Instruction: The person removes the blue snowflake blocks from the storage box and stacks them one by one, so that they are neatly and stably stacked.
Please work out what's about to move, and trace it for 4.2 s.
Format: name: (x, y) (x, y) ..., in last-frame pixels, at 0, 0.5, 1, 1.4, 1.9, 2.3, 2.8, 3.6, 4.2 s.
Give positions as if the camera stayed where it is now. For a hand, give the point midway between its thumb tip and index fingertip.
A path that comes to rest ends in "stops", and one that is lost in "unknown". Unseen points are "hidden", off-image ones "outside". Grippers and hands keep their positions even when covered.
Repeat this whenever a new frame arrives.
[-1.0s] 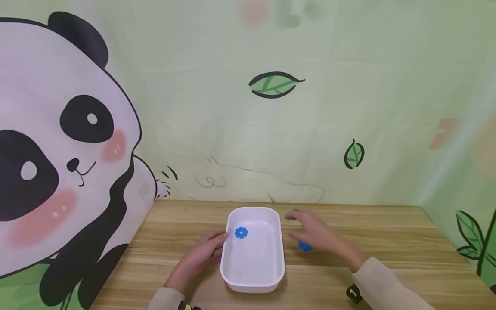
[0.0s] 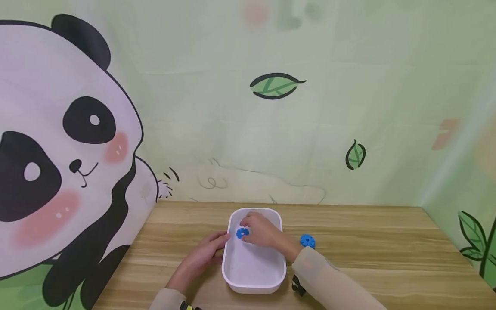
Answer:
blue snowflake block: (243, 232) (243, 233) (244, 234) (244, 235) (257, 234) (280, 229) (304, 235) (308, 241) (308, 241)
right hand: (240, 226) (239, 228) (241, 229) (240, 231) (251, 229) (271, 224) (293, 228) (298, 233) (298, 234)

